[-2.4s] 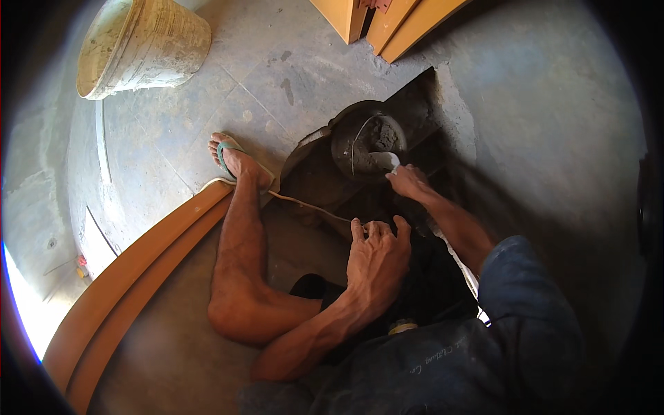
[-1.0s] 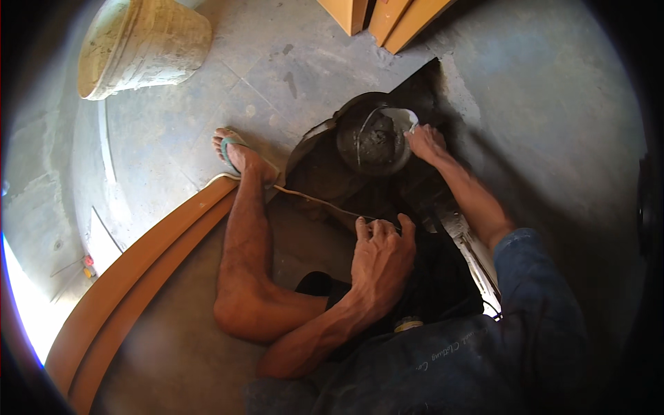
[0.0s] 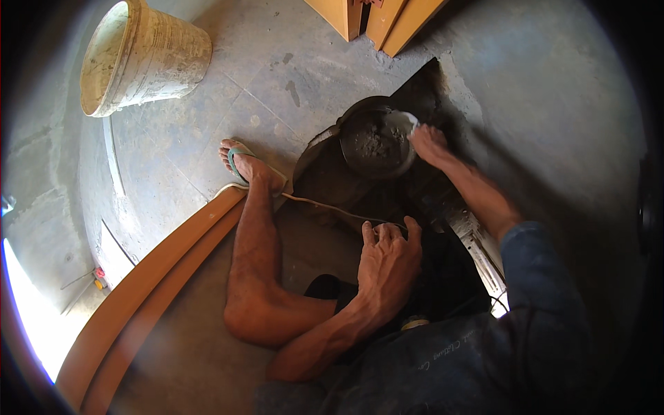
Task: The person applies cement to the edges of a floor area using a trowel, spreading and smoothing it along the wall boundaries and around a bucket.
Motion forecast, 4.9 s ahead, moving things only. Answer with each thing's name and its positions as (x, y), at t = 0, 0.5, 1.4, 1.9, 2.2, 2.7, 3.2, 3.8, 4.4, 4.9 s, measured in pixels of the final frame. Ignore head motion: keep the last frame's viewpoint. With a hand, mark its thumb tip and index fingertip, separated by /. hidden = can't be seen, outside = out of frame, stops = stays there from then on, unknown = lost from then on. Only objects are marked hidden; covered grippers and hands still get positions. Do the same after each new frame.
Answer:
metal trowel with pale handle: (406, 122) (407, 130) (403, 146) (405, 160) (432, 159) (416, 172) (403, 169) (433, 145) (425, 84) (424, 166)
left hand: (413, 265)/(408, 218) (413, 267)/(407, 221) (411, 266)/(406, 224) (412, 262)/(406, 223) (351, 279)/(309, 254) (318, 366)/(278, 367) (337, 294)/(298, 291) (308, 260)/(262, 255) (290, 258)/(250, 253) (291, 256)/(251, 251)
right hand: (408, 141)/(417, 140) (407, 150)/(418, 149) (408, 162)/(417, 163) (406, 177)/(416, 181) (431, 173)/(439, 180) (418, 175)/(424, 189) (403, 179)/(410, 190) (420, 174)/(414, 173) (394, 93)/(404, 96) (409, 187)/(411, 184)

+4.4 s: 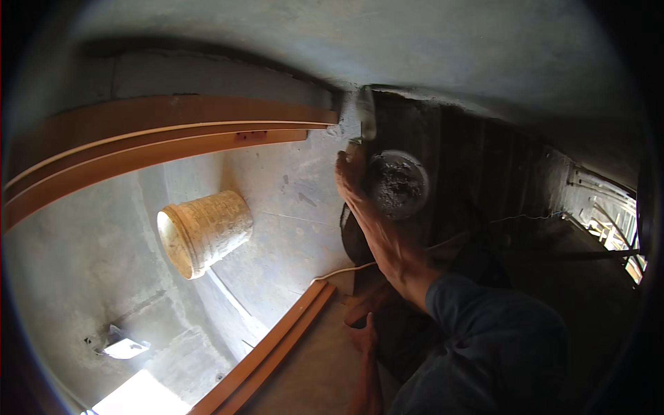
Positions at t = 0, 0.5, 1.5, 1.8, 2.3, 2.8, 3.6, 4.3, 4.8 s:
metal trowel with pale handle: (365, 124) (428, 179) (414, 195) (431, 163) (333, 142) (434, 187) (422, 187) (324, 137) (432, 198)
right hand: (351, 155)/(361, 148) (426, 207)/(431, 202) (422, 209)/(425, 214) (432, 201)/(425, 199) (322, 168)/(329, 155) (437, 209)/(443, 206) (426, 206)/(426, 208) (316, 166)/(325, 147) (434, 218)/(439, 215)

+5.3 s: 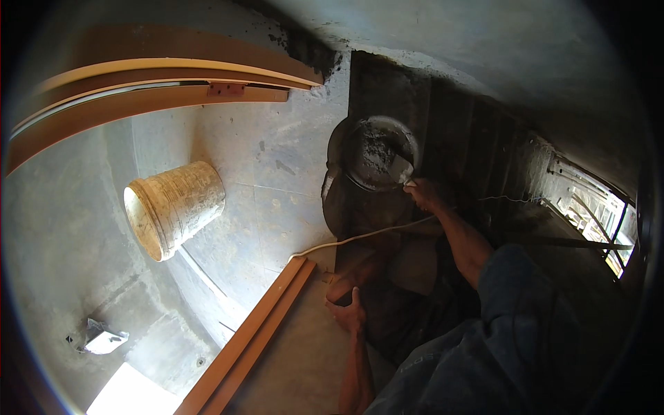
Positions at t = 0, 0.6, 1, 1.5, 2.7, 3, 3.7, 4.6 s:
metal trowel with pale handle: (402, 169) (416, 136) (372, 84) (411, 150) (432, 109) (476, 113) (425, 165) (406, 161)
right hand: (405, 189)/(409, 191) (419, 175)/(413, 168) (333, 120)/(355, 101) (413, 186)/(412, 182) (413, 167)/(415, 137) (382, 117)/(415, 96) (430, 190)/(433, 189) (415, 180)/(413, 184)

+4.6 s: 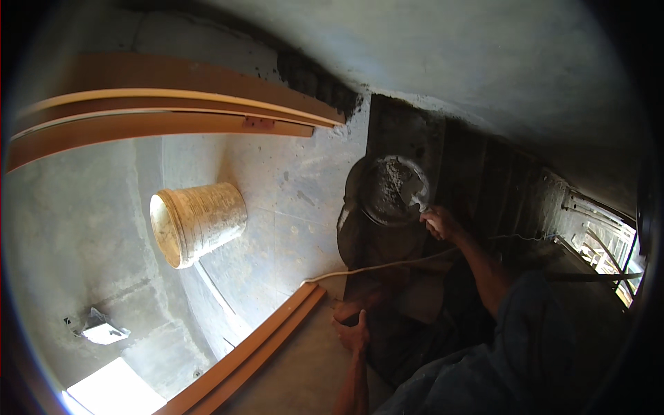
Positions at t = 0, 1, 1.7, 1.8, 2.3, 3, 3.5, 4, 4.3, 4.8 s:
metal trowel with pale handle: (418, 197) (378, 177) (432, 202) (433, 199) (416, 200) (515, 132) (410, 218) (432, 189) (420, 196) (426, 173)
right hand: (425, 215)/(424, 219) (370, 215)/(376, 195) (440, 225)/(445, 223) (437, 224)/(443, 223) (421, 214)/(426, 221) (431, 140)/(455, 116) (413, 248)/(417, 234) (432, 212)/(434, 206) (420, 217)/(424, 220) (431, 210)/(428, 206)

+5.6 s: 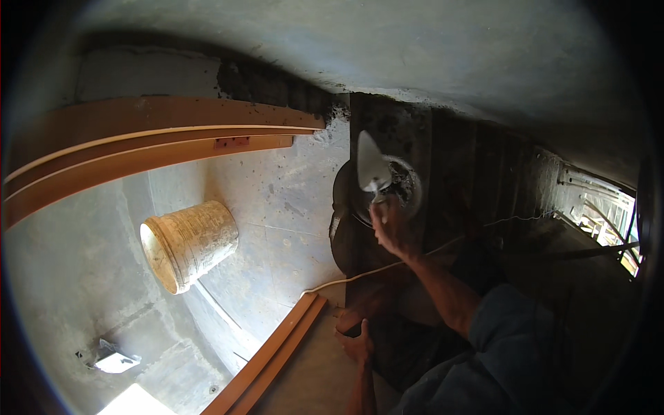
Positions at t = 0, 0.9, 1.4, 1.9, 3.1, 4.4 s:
metal trowel with pale handle: (373, 173) (353, 136) (336, 128) (314, 125) (329, 143) (288, 145)
right hand: (371, 208)/(373, 204) (373, 145)/(359, 165) (353, 133)/(339, 154) (324, 128)/(317, 153) (349, 151)/(344, 174) (309, 156)/(311, 180)

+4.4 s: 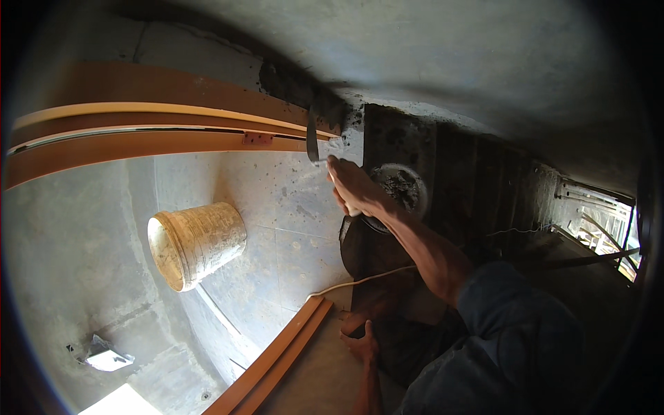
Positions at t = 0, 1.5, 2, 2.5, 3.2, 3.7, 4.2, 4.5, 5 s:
metal trowel with pale handle: (313, 145) (321, 125) (332, 126) (345, 141) (318, 127) (348, 143) (342, 156) (331, 144) (295, 157)
right hand: (333, 156)/(332, 180) (337, 151)/(346, 137) (349, 162)/(346, 150) (356, 160)/(352, 176) (332, 138)/(329, 161) (363, 156)/(358, 175) (356, 164)/(352, 182) (345, 149)/(340, 170) (325, 168)/(326, 189)

